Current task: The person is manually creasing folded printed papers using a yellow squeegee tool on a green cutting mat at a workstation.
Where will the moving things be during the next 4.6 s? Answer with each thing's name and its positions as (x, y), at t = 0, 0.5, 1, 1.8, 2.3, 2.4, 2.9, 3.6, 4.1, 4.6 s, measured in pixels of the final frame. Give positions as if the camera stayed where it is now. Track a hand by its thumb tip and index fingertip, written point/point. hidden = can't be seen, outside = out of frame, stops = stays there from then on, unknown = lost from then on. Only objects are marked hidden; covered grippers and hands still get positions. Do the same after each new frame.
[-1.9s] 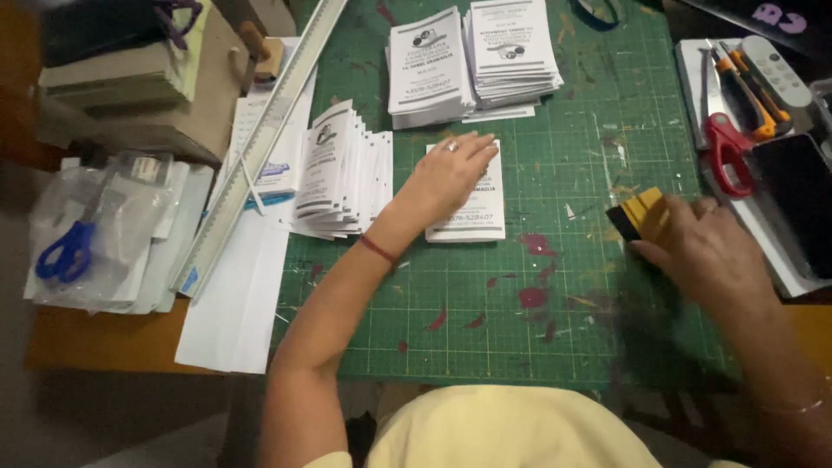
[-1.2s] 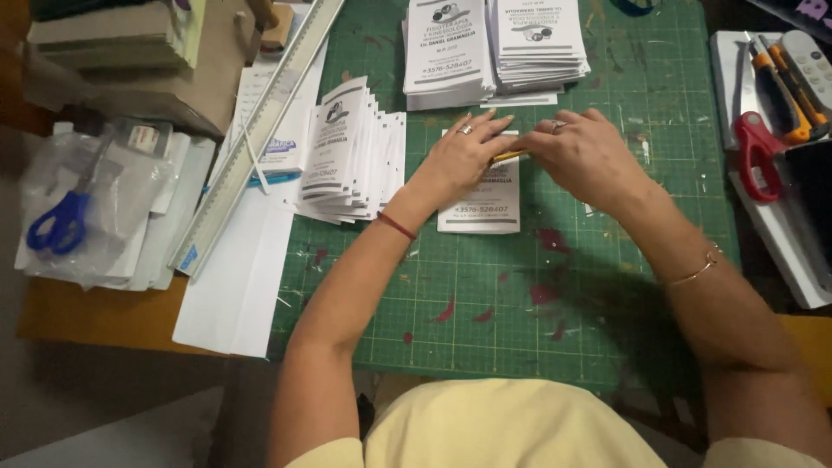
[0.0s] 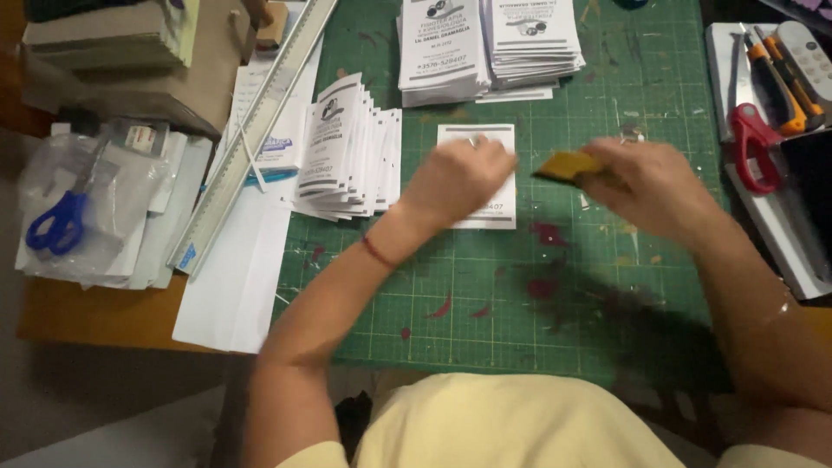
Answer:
yellow squeegee with black felt edge: (564, 168) (527, 169) (559, 100) (557, 114) stops
bunch of folded printed leaflets: (333, 140) (333, 140) (333, 140) (340, 139) (346, 135) (348, 136) (336, 102) (462, 179) (460, 174) (455, 177)
left hand: (501, 155)/(495, 172) (511, 255)/(510, 238) (501, 247)/(516, 221) (343, 201)/(339, 139) (333, 180)/(347, 135) (316, 175)/(350, 133) (308, 148)/(341, 121) (483, 230)/(505, 216) (500, 241)/(512, 179) (495, 243)/(508, 184)
right hand: (589, 189)/(581, 161) (531, 183)/(539, 164) (564, 104)/(572, 90) (555, 113)/(560, 93) stops

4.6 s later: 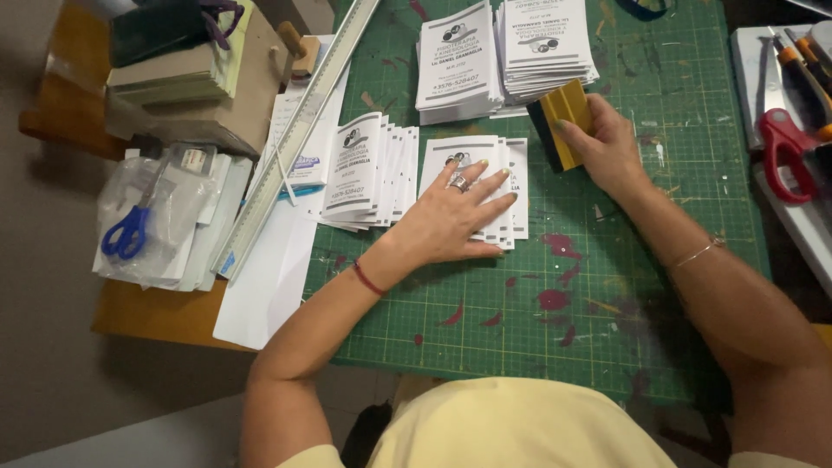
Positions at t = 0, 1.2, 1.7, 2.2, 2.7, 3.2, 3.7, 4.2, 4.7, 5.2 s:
yellow squeegee with black felt edge: (562, 125) (495, 131) (500, 147) (489, 177) (493, 251) (498, 181) (497, 268) (528, 144) stops
left hand: (503, 254)/(515, 196) (485, 248)/(482, 226) (468, 196)/(473, 189) (458, 174)/(494, 145) (463, 171)/(493, 151) (468, 167)/(491, 136) (462, 167)/(488, 134) (456, 175)/(485, 118) (410, 172)/(363, 117) (380, 168)/(372, 131)
right hand: (557, 124)/(560, 109) (495, 145)/(497, 110) (506, 152)/(509, 145) (497, 179)/(483, 170) (507, 250)/(490, 246) (510, 183)/(499, 179) (511, 266)/(493, 265) (523, 153)/(538, 132) (524, 144)/(545, 133) (525, 146)/(543, 134)

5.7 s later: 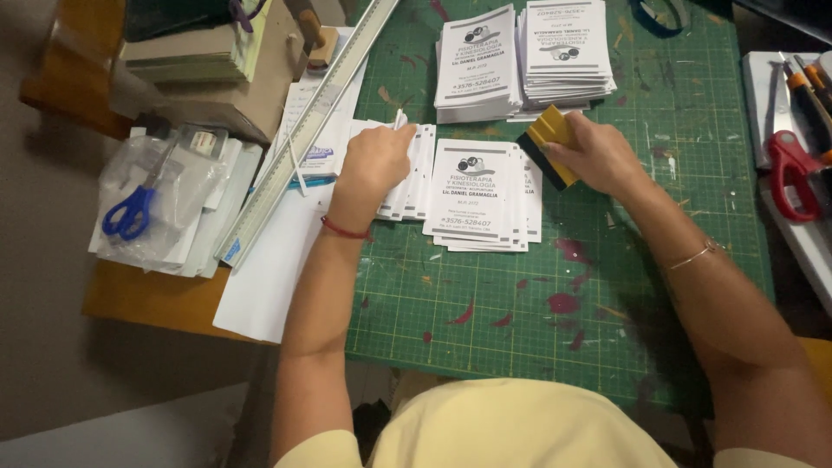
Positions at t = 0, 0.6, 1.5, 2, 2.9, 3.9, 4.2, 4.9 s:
yellow squeegee with black felt edge: (550, 146) (550, 145) (567, 136) (570, 135) (530, 151) (557, 136) (530, 169) (517, 206)
bunch of folded printed leaflets: (377, 161) (454, 189) (475, 195) stops
left hand: (393, 153)/(410, 131) (496, 196)/(497, 188) (505, 208)/(513, 171) (506, 233)/(520, 178) (493, 224)/(492, 188) (479, 220)/(484, 185) (475, 218)/(487, 186) (466, 212)/(485, 187)
right hand: (547, 151)/(562, 137) (546, 151)/(561, 139) (555, 138)/(569, 129) (569, 133)/(577, 130) (520, 163)/(541, 146) (553, 140)/(569, 115) (527, 179)/(539, 164) (516, 210)/(522, 197)

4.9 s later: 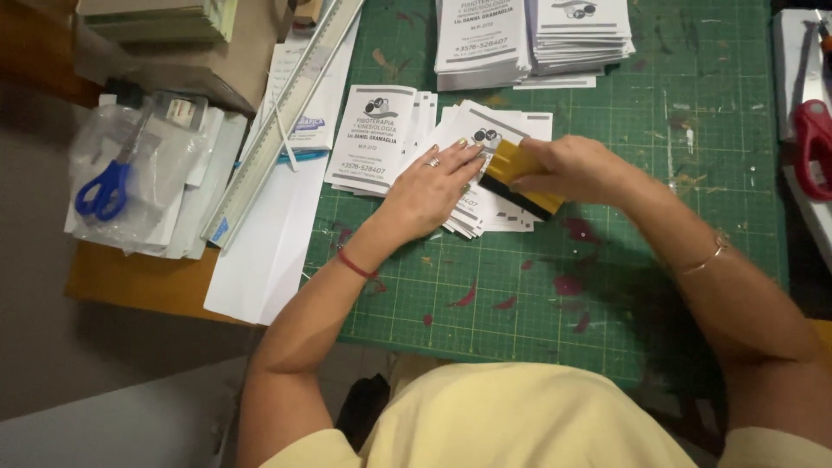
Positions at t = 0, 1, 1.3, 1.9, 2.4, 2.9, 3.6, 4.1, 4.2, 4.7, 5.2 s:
yellow squeegee with black felt edge: (521, 181) (550, 138) (530, 168) (509, 195) (554, 155) (577, 134) (539, 155) (519, 170) (527, 157) (496, 199) (493, 207)
left hand: (467, 186)/(487, 159) (467, 186)/(487, 160) (467, 186)/(486, 159) (468, 187)/(487, 158) (495, 204)/(498, 162) (484, 206)/(498, 162) (474, 194)/(474, 158) (463, 184)/(477, 157) stops
right hand: (520, 185)/(526, 170) (545, 148)/(562, 131) (527, 178)/(534, 163) (506, 204)/(516, 179) (551, 162)/(553, 154) (575, 139)/(587, 124) (541, 163)/(546, 150) (511, 177)/(528, 157) (520, 166)/(538, 142) (490, 206)/(501, 180) (487, 214)/(497, 192)

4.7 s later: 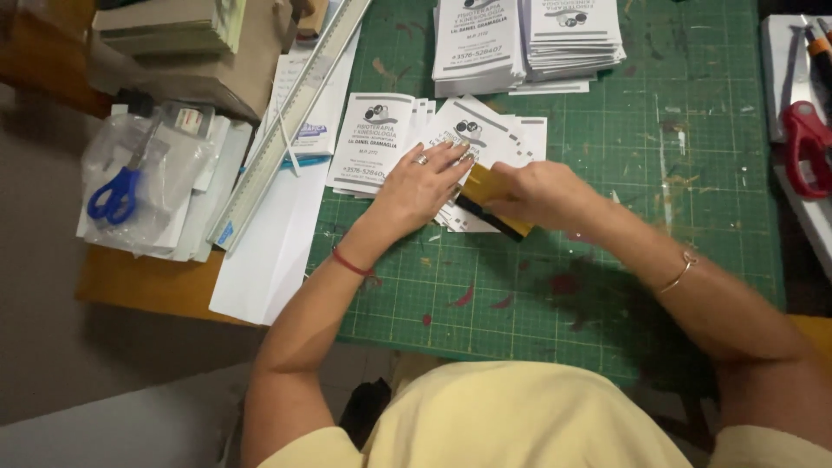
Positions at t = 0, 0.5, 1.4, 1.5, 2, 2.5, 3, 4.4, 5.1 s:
yellow squeegee with black felt edge: (494, 202) (491, 210) (517, 159) (536, 136) (584, 169) (574, 152) (575, 135) (575, 119) (575, 120)
bunch of folded printed leaflets: (462, 161) (463, 161) (466, 161) (466, 160) (462, 161) (464, 162) (470, 161) (480, 169) hidden
bunch of folded printed leaflets: (373, 143) (373, 143) (373, 143) (373, 143) (373, 143) (373, 143) (373, 143) (380, 142) (466, 175)
left hand: (459, 186)/(475, 161) (461, 188)/(474, 163) (458, 187)/(473, 161) (457, 184)/(471, 161) (461, 200)/(462, 153) (467, 228)/(469, 159) (484, 216)/(472, 161) (410, 189)/(401, 127) (491, 224)/(492, 175)
right hand: (489, 209)/(499, 183) (485, 217)/(495, 195) (514, 159)/(527, 140) (544, 139)/(555, 120) (578, 166)/(572, 165) (564, 144)/(561, 149) (571, 123)/(567, 129) (577, 118)/(563, 111) (578, 124)/(567, 112)

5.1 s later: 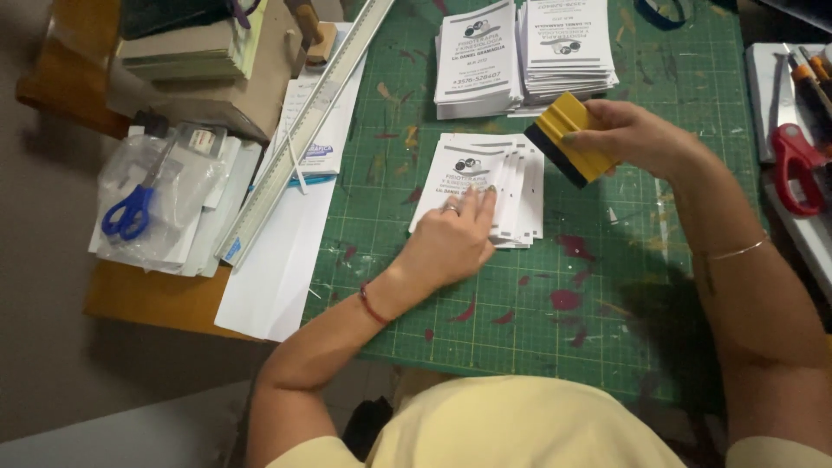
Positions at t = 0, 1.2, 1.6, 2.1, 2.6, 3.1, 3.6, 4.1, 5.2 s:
yellow squeegee with black felt edge: (569, 139) (524, 153) (547, 117) (506, 165) (499, 240) (501, 219) (526, 166) (553, 128) (556, 123)
left hand: (491, 238)/(491, 191) (469, 219)/(467, 207) (471, 219)/(469, 201) (473, 212)/(477, 177) (475, 213)/(478, 175) (471, 204)/(479, 175) (467, 204)/(479, 175) (469, 204)/(479, 176) (513, 254)/(530, 218)
right hand: (572, 144)/(562, 132) (524, 159)/(536, 145) (554, 127)/(570, 118) (523, 167)/(517, 164) (516, 241)/(502, 235) (513, 226)/(504, 213) (525, 171)/(536, 158) (550, 133)/(570, 125) (557, 129)/(569, 114)

